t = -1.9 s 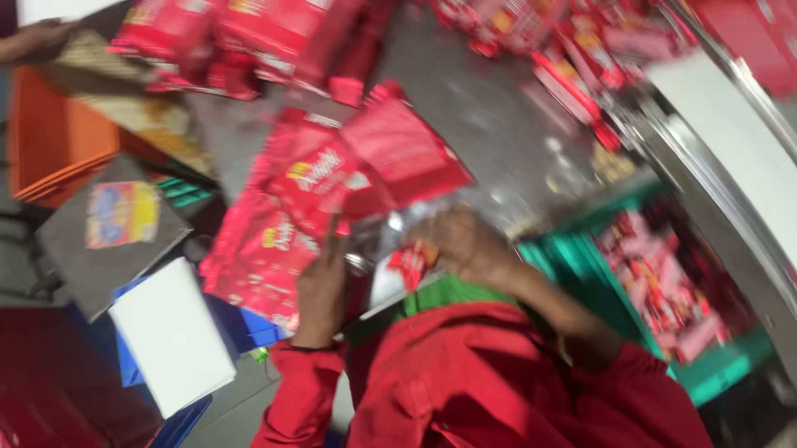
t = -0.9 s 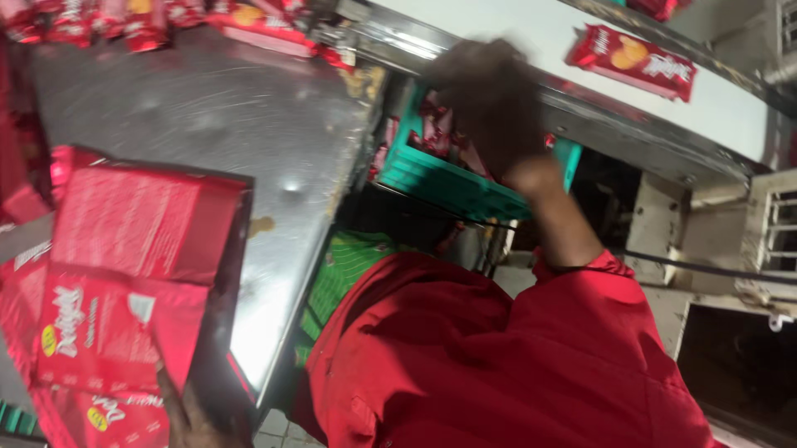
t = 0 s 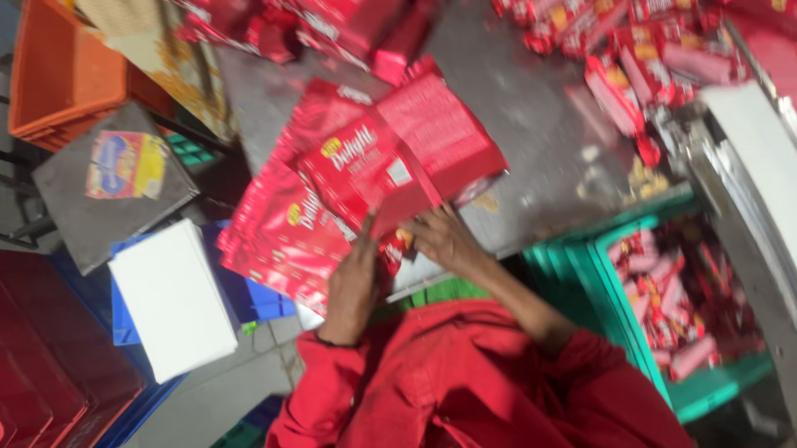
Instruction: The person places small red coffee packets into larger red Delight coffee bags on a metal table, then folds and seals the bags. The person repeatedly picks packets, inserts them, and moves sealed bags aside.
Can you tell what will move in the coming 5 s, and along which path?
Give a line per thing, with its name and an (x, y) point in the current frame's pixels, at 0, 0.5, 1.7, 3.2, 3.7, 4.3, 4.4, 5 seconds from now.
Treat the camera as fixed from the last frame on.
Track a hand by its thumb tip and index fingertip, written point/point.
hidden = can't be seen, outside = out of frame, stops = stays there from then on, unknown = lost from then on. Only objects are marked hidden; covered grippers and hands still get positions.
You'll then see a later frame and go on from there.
large red Delight bag: (401, 152) (400, 151) outside hidden outside stops
large red Delight bag: (305, 218) (305, 218) (351, 185) (370, 181) (369, 187) (378, 164) stops
small red Delight packet: hidden hidden hidden hidden hidden (556, 81) (519, 108) (509, 155)
small red Delight packet: hidden hidden hidden hidden hidden (587, 71) (548, 91) (524, 125)
left hand: (378, 266)/(385, 229) (409, 259)/(421, 220) (380, 244)/(370, 205) (329, 213)/(330, 215) (375, 274)/(375, 255) (352, 272)/(348, 235) (354, 263)/(353, 233) (349, 240)/(349, 218)
right hand: (413, 248)/(400, 227) (433, 213)/(426, 192) outside (502, 199)/(509, 163) (399, 212)/(387, 193) (535, 103)/(572, 65) (510, 130)/(536, 84) (512, 191)/(519, 151)

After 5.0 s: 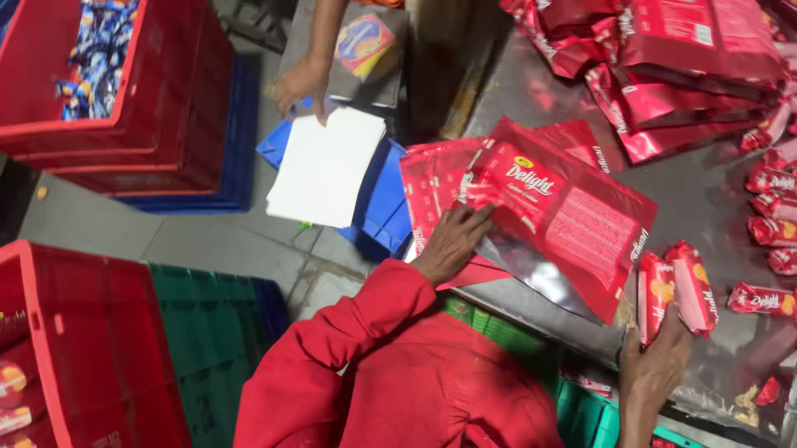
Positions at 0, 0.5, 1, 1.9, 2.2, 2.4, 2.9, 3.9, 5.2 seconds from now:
large red Delight bag: (560, 214) (562, 203) (561, 202) (572, 215) (580, 213) (576, 214) (619, 281) (591, 216) (574, 236)
small red Delight packet: (655, 296) (670, 233) (678, 226) (693, 272) (764, 270) (658, 301) hidden hidden hidden
small red Delight packet: (692, 286) (722, 303) (729, 337) (765, 382) (737, 364) (672, 435) hidden hidden hidden
left hand: (472, 240)/(488, 226) (487, 238)/(491, 221) (484, 242)/(491, 225) (494, 253)/(531, 230) (508, 252)/(548, 217) (517, 265)/(549, 231) (546, 347)/(598, 336) (511, 262)/(543, 255) (485, 269)/(499, 262)
right hand: (628, 324)/(668, 302) (648, 265)/(720, 247) (663, 253)/(712, 232) (678, 293)/(717, 290) (743, 291)/outside (687, 347)/(663, 340) (583, 276)/(588, 272) (536, 244)/(545, 230) (794, 272)/outside

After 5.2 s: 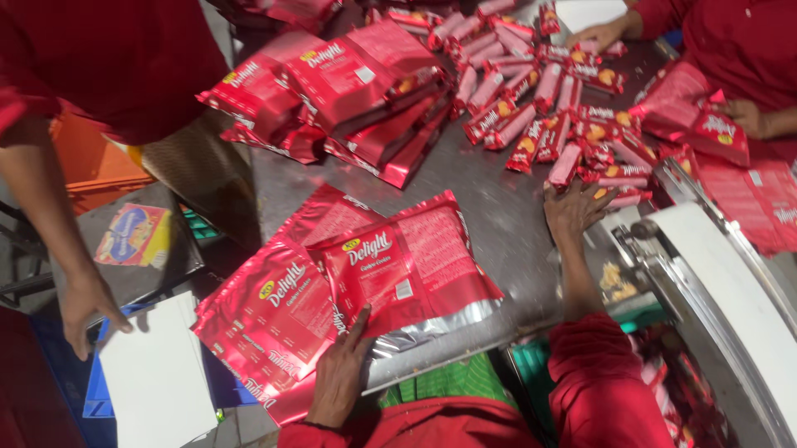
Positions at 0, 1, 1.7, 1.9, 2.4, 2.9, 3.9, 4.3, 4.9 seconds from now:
small red Delight packet: (564, 165) (491, 227) (510, 229) (510, 229) (494, 206) (537, 182) (451, 174) (462, 168) (469, 334)
small red Delight packet: hidden hidden (564, 186) (575, 203) (586, 219) (601, 240) (522, 226) (523, 226) (549, 433)
left hand: (363, 352)/(369, 336) (365, 378)/(365, 343) (366, 354)/(368, 331) (372, 362)/(371, 335) (372, 359)/(372, 334) (373, 362)/(375, 336) (377, 358)/(380, 334) (374, 353)/(378, 324) (412, 352)/(412, 314)
right hand: (545, 181)/(581, 173) (511, 244)/(497, 224) (546, 201)/(555, 189) (563, 218)/(568, 205) (503, 225)/(512, 189) (531, 198)/(563, 184) (454, 192)/(473, 178) (459, 185)/(481, 175) (504, 353)/(489, 370)

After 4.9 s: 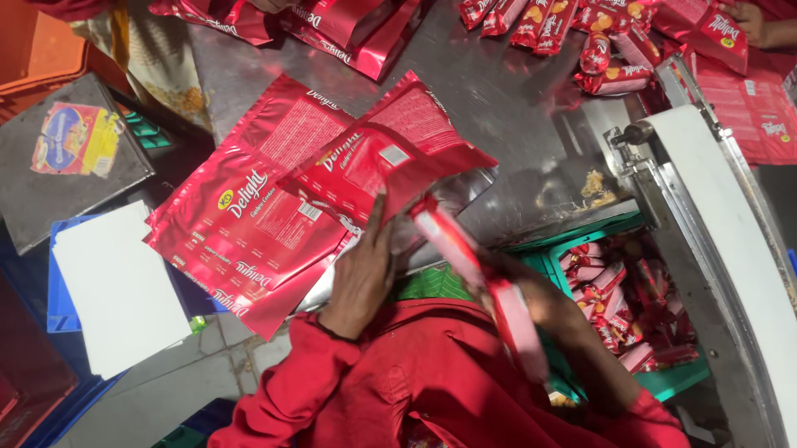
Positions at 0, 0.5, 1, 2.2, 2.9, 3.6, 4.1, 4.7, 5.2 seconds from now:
large red Delight bag: (389, 162) (392, 168) (372, 160) (368, 183) (367, 175) (354, 171) (374, 160) (365, 159) (368, 150)
small red Delight packet: hidden hidden hidden hidden (462, 84) (438, 94) (500, 180) (387, 223) hidden
small red Delight packet: hidden hidden hidden (534, 7) (502, 75) (483, 105) (513, 152) (432, 174) (438, 180)
small red Delight packet: hidden hidden hidden (555, 19) (539, 70) (552, 118) stops
left hand: (387, 258)/(387, 220) (401, 270)/(407, 235) (373, 250)/(376, 208) (314, 270)/(327, 253) (322, 255)/(336, 234) (316, 254)/(329, 236) (334, 256)/(329, 225) (330, 264)/(349, 221) (350, 251)/(363, 203)
right hand: (480, 257)/(464, 273) (402, 187)/(405, 179) (400, 214)/(394, 193) (492, 43)/(490, 31) (484, 124)/(492, 91) (421, 109)/(445, 67) (491, 198)/(506, 157) (404, 223)/(375, 209) (391, 232)/(386, 210)

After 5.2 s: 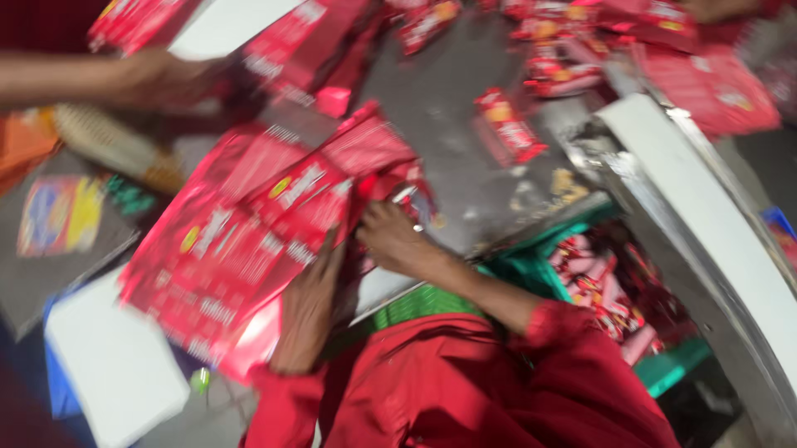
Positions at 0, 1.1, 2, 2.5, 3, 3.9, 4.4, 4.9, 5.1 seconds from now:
large red Delight bag: (336, 180) (343, 181) (349, 197) (344, 202) (339, 201) (357, 174) (357, 172) (365, 173) (366, 172)
small red Delight packet: (411, 199) (433, 222) hidden hidden hidden hidden hidden hidden hidden
small red Delight packet: (508, 127) (508, 127) (508, 127) (508, 127) (498, 115) (421, 288) (427, 226) hidden hidden
small red Delight packet: hidden (563, 115) (563, 115) (563, 115) (554, 128) (410, 275) hidden hidden hidden
left hand: (333, 282)/(338, 233) (342, 272)/(337, 216) (339, 297)/(348, 277) (330, 312)/(335, 295) (308, 297)/(329, 274) (338, 273)/(345, 226) (359, 274)/(359, 234) (370, 270)/(363, 234) (371, 272)/(381, 239)
right hand: (374, 256)/(366, 235) (431, 250)/(431, 211) (405, 224)/(399, 214) (422, 223)/(422, 221) (496, 133)/(514, 108) (437, 290)/(413, 262) (443, 233)/(419, 213) (388, 242)/(369, 224) (391, 229)/(374, 214)

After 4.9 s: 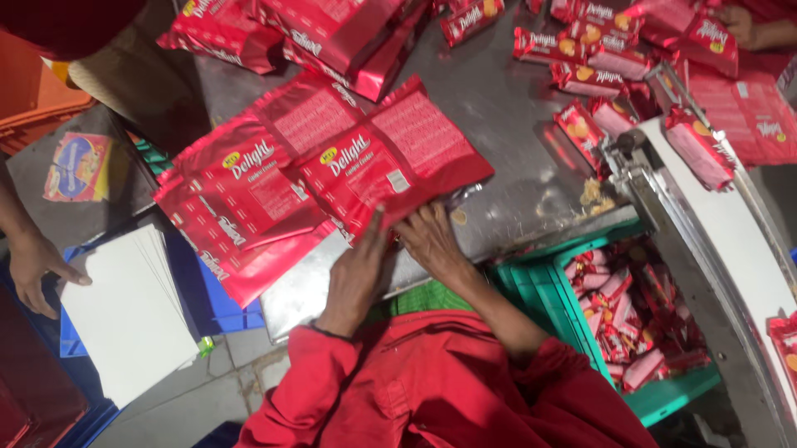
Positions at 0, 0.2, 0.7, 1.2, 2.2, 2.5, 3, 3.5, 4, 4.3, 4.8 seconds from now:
large red Delight bag: (392, 162) (392, 162) (389, 162) (398, 165) outside stops
large red Delight bag: (274, 159) (274, 159) (274, 159) (276, 161) (369, 210) (366, 213) (364, 213) (348, 201) (349, 198) (358, 198) (349, 201)
stack of flat red Delight bags: (212, 230) (212, 230) (212, 230) (199, 192) (263, 209) (262, 203) (281, 204) stops
small red Delight packet: (580, 134) (580, 134) (580, 134) (580, 134) (580, 134) (580, 134) (567, 144) (483, 59) stops
left hand: (388, 259)/(385, 222) (388, 261)/(401, 229) (394, 254)/(406, 229) (214, 206)/(166, 183) (278, 227)/(257, 193) (300, 241)/(286, 205) (334, 272)/(338, 250) (306, 253)/(315, 244) (321, 224)/(328, 228) (357, 249)/(362, 226) (340, 217)/(344, 220)
right hand: (407, 234)/(391, 213) (411, 221)/(396, 204) (418, 234)/(410, 196) (426, 202)/(418, 163) (391, 39)/outside (507, 179)/(505, 162) (542, 185)/(584, 151) (445, 127)/(456, 91) (428, 203)/(423, 190) (365, 259)/(355, 244) (384, 236)/(370, 213)

